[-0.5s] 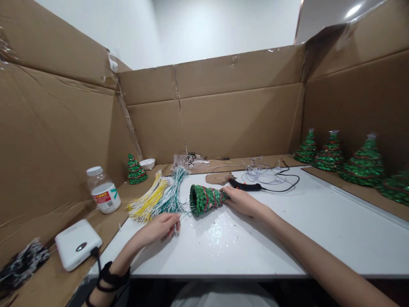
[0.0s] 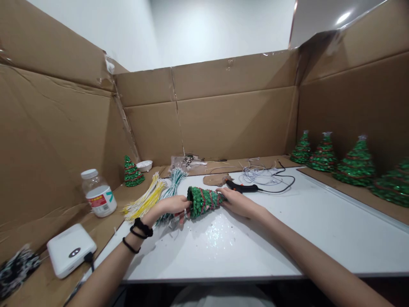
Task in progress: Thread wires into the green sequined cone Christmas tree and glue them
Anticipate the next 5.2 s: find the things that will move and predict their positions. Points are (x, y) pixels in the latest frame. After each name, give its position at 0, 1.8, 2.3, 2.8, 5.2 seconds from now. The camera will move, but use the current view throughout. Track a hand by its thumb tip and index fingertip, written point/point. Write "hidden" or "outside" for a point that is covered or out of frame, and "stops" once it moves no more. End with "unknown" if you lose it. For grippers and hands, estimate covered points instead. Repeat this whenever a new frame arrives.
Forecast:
thin white and green wires: (185, 211) hidden hidden hidden (154, 243)
left hand: (194, 206)/(189, 216) (191, 202)/(193, 206) unknown
right hand: (222, 202)/(215, 194) (230, 197)/(226, 200) (226, 195)/(226, 200) (230, 198)/(223, 195) (222, 194)/(223, 197)

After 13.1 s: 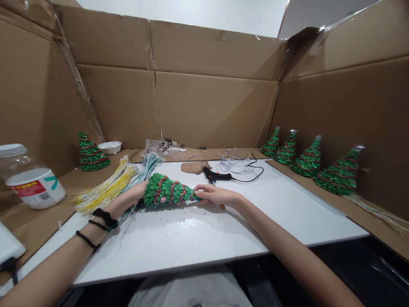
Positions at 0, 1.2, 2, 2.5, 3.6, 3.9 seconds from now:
left hand: (166, 189)/(171, 190) (163, 196)/(171, 189) (167, 197)/(174, 191) stops
right hand: (195, 194)/(195, 198) (195, 195)/(196, 200) (194, 208)/(197, 201) (196, 213)/(197, 203) (198, 216)/(196, 206) (203, 220)/(197, 207)

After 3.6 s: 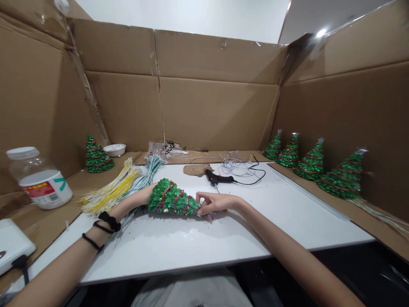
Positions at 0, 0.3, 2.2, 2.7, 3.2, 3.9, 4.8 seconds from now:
right hand: (201, 218)/(199, 208) (206, 221)/(200, 209) (214, 168)/(217, 171) (219, 164)/(225, 167) (218, 165)/(223, 168) (259, 148)/(259, 154) (229, 158)/(236, 163)

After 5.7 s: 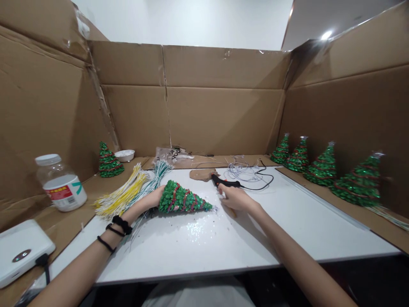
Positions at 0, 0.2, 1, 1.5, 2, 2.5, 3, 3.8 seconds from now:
wooden-handled awl: (231, 210) (226, 201) (224, 186) (221, 182) (225, 186) (225, 186) (227, 187) (225, 191)
right hand: (225, 199)/(221, 197) (217, 193)/(215, 195) (219, 174)/(217, 188) (215, 177)/(218, 184) (213, 178)/(215, 197) (215, 176)/(216, 196) (214, 179)/(215, 201) (209, 183)/(215, 201)

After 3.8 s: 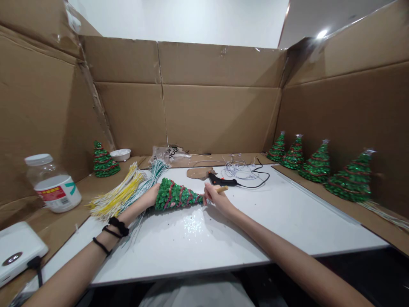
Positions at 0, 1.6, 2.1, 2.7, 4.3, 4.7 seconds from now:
right hand: (205, 182)/(211, 200) (208, 178)/(212, 196) (209, 176)/(211, 193) stops

